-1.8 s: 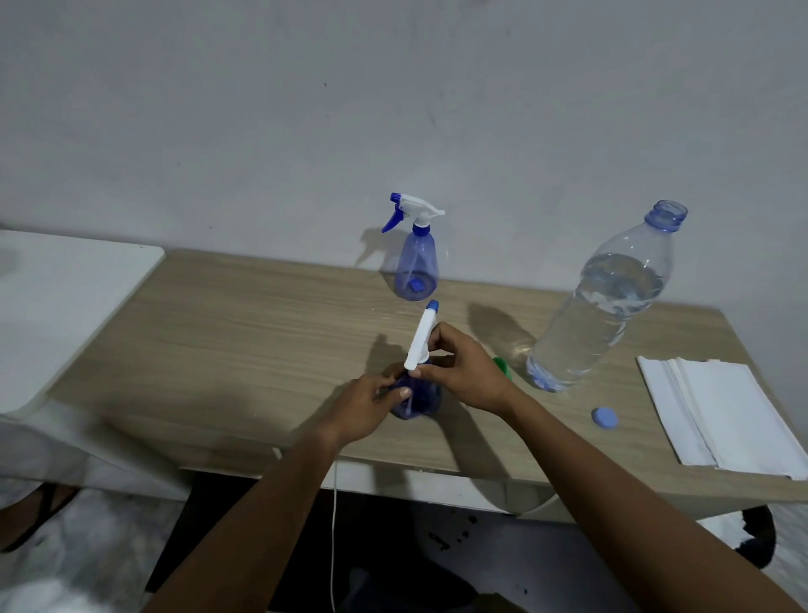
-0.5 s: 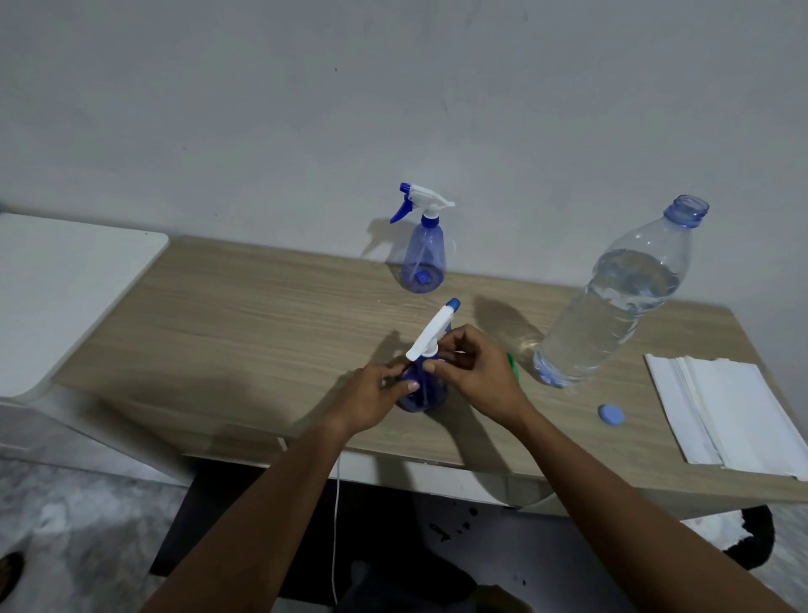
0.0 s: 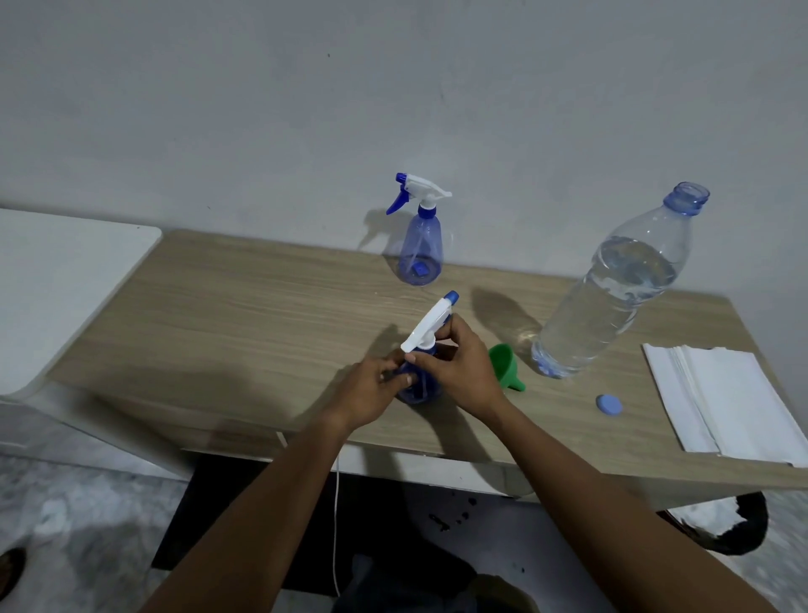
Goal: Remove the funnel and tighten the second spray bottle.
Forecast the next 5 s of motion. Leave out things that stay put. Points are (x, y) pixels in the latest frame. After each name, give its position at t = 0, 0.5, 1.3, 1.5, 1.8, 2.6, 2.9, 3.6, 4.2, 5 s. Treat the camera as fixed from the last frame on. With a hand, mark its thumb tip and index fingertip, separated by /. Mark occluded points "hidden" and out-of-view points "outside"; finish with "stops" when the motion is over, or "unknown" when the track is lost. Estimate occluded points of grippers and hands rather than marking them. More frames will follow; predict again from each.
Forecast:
small round blue spray bottle: (422, 364) (422, 364) (421, 391) (423, 409) (420, 422) (417, 424) (418, 423) (419, 421) (434, 352) (478, 266)
left hand: (408, 376)/(416, 367) (412, 376)/(418, 358) (413, 408)/(414, 378) (419, 415)/(422, 398) (420, 421)/(423, 417) (416, 421)/(415, 420) (417, 419)/(417, 418) (418, 418)/(417, 417) (433, 364)/(433, 355) (462, 282)/(457, 264)
right hand: (406, 358)/(425, 341) (422, 355)/(420, 340) (421, 376)/(426, 334) (421, 374)/(420, 358) (411, 372)/(413, 381) (406, 376)/(408, 386) (407, 375)/(411, 387) (409, 372)/(410, 383) (425, 336)/(438, 321) (478, 277)/(485, 254)

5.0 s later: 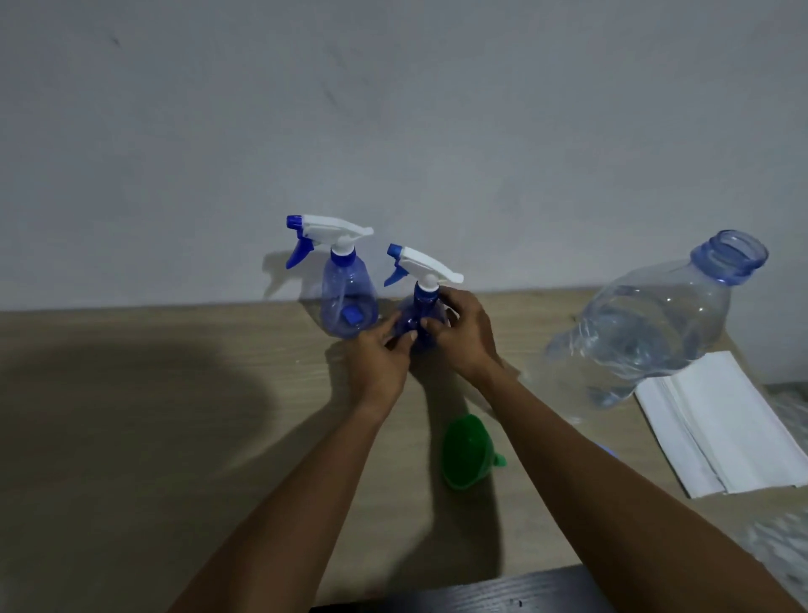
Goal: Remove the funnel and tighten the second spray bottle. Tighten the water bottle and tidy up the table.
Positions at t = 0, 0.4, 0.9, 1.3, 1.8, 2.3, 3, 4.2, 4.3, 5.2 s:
small round blue spray bottle: (424, 310) (419, 293) (424, 296) stops
large clear water bottle: (638, 339) (638, 339) (638, 339) (638, 339) (618, 349) (622, 353) (666, 389) (658, 385) (657, 384) (651, 385)
light blue bottle cap: (609, 451) (609, 451) (609, 451) (607, 453) (604, 456) (601, 464) (760, 212) (706, 245) (717, 247) (730, 256)
left hand: (407, 335)/(397, 310) (403, 317)/(401, 303) (428, 380)/(426, 362) (513, 443)/(486, 402) (655, 399)/(598, 341) (658, 403)/(604, 353) (720, 331)/(702, 273) (696, 331)/(683, 253) (699, 328)/(680, 249) (692, 334)/(665, 255)
right hand: (426, 323)/(430, 290) (428, 309)/(430, 279) (438, 369)/(445, 330) (557, 465)/(544, 435) (617, 482)/(607, 446) (615, 484)/(608, 470) outside/(779, 208) (736, 276)/(704, 236) (763, 271)/(700, 237) (764, 276)/(716, 253)

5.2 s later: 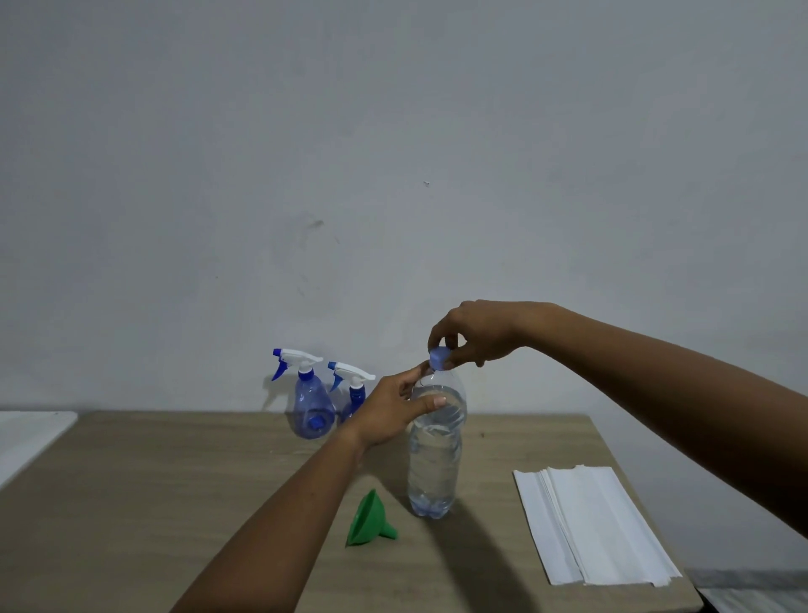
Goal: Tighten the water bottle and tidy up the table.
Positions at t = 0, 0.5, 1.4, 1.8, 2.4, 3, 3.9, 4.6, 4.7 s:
large clear water bottle: (437, 436) (436, 435) (439, 434) (439, 432) (437, 434) (437, 428) (437, 428) (439, 361) (438, 363)
light blue bottle cap: (441, 358) (438, 355) (445, 355) (444, 355) (444, 357) (445, 358) (445, 358) (442, 304) (441, 306)
green plastic funnel: (370, 522) (370, 522) (370, 522) (370, 522) (370, 522) (381, 522) (375, 485) (399, 427) (402, 425)
left hand: (441, 400)/(437, 363) (439, 403)/(438, 363) (445, 399)/(441, 360) (443, 398)/(440, 365) (433, 436)/(422, 397) (366, 555)/(379, 505) (381, 487)/(373, 477) (405, 431)/(391, 414) (409, 431)/(397, 412)
right hand: (439, 363)/(433, 356) (429, 356)/(459, 356) (432, 362)/(443, 350) (431, 361)/(458, 355) (428, 390)/(439, 368) (420, 453)/(438, 417) (415, 466)/(441, 422) (422, 388)/(445, 357) (422, 390)/(445, 360)

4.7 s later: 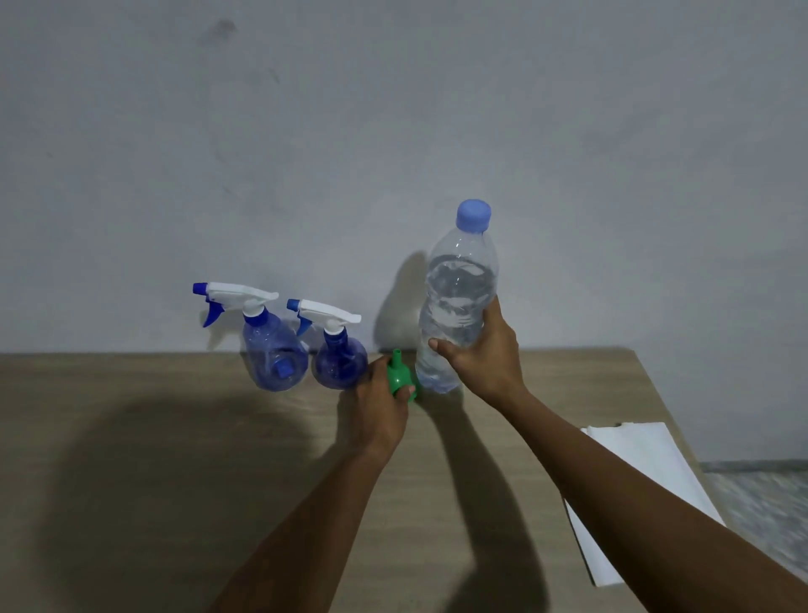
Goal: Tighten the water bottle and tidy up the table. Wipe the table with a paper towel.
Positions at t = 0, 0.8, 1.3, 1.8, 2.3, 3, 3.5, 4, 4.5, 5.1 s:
white paper towel sheet: (654, 465) (654, 465) (654, 465) (654, 465) (654, 465) (652, 491) (656, 494) (647, 492) (636, 489) (646, 488)
left hand: (410, 387)/(392, 359) (418, 384)/(401, 358) (459, 507)/(462, 475) (631, 577)/(626, 540) (695, 591)/(664, 524) (681, 580)/(633, 488) (680, 579)/(628, 484) (681, 575)/(640, 497) (678, 575)/(633, 498) (679, 574)/(630, 495)
right hand: (431, 341)/(466, 295) (440, 357)/(477, 312) (531, 498)/(551, 463) (715, 573)/(715, 554) (737, 536)/(731, 530) (695, 527)/(696, 528) (719, 514)/(710, 515) (701, 512)/(693, 505) (689, 493)/(683, 491) (697, 492)/(686, 493)

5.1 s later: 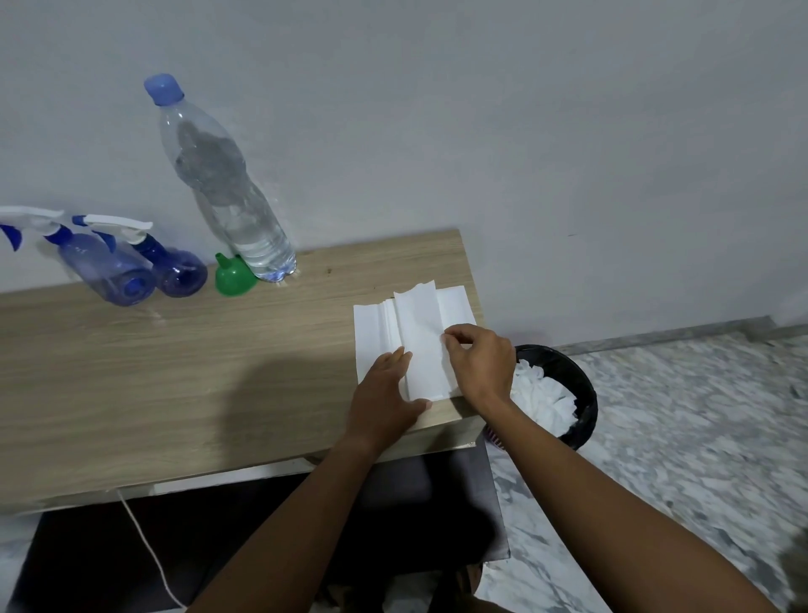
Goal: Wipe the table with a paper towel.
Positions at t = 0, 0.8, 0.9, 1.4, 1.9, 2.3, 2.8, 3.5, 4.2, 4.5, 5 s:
white paper towel sheet: (425, 339) (463, 323) (474, 322) (471, 312) (482, 239) (332, 308) (138, 339) (117, 327) (112, 345) (110, 384) (140, 479)
left hand: (430, 397)/(406, 346) (442, 412)/(418, 356) (449, 402)/(427, 357) (456, 390)/(449, 347) (433, 397)/(421, 363) (311, 415)/(304, 392) (97, 427)/(77, 387) (86, 428)/(63, 376) (85, 426)/(62, 377) (66, 452)/(49, 392) (46, 531)/(48, 452)
right hand: (448, 332)/(444, 336) (493, 317)/(478, 309) (500, 320)/(488, 329) (473, 285)/(484, 292) (510, 221)/(485, 224) (322, 306)/(325, 314) (122, 364)/(109, 359) (106, 345)/(107, 336) (81, 362)/(90, 336) (85, 404)/(84, 381) (136, 483)/(107, 481)

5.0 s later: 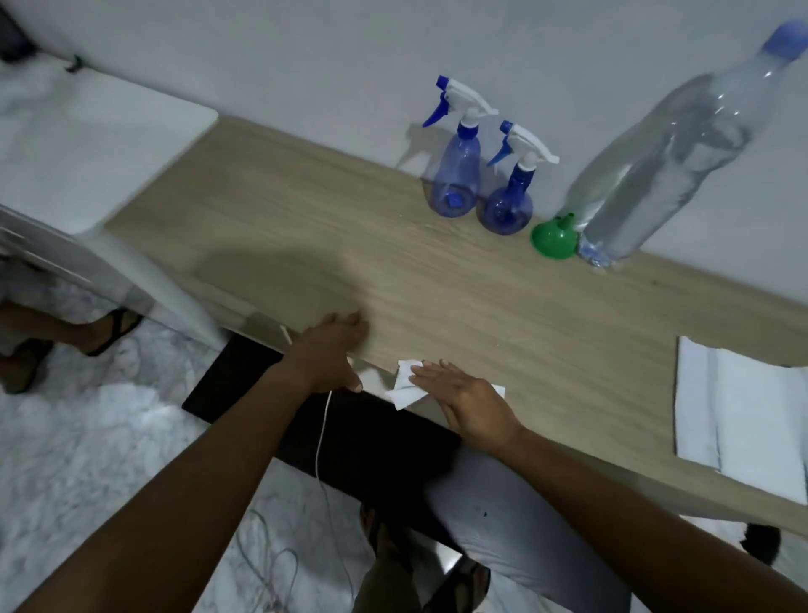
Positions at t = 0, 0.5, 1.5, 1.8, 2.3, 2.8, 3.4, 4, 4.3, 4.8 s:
white paper towel sheet: (423, 384) (508, 259) (504, 309) (490, 320) (495, 337) (543, 274) (532, 258) (602, 301) (528, 388) (498, 308)
left hand: (358, 389)/(366, 318) (447, 373)/(447, 299) (451, 379)/(453, 297) (451, 379)/(453, 297) (449, 382)/(449, 299) (454, 383)/(453, 299) (468, 373)/(463, 291) (507, 416)/(518, 326) (500, 429)/(485, 343) (434, 361)/(431, 308)
right hand: (437, 391)/(411, 374) (528, 276)/(515, 259) (503, 343)/(508, 323) (491, 362)/(496, 336) (513, 356)/(502, 341) (567, 274)/(564, 285) (514, 296)/(519, 267) (585, 333)/(587, 310) (520, 440)/(517, 398) (499, 326)/(490, 309)

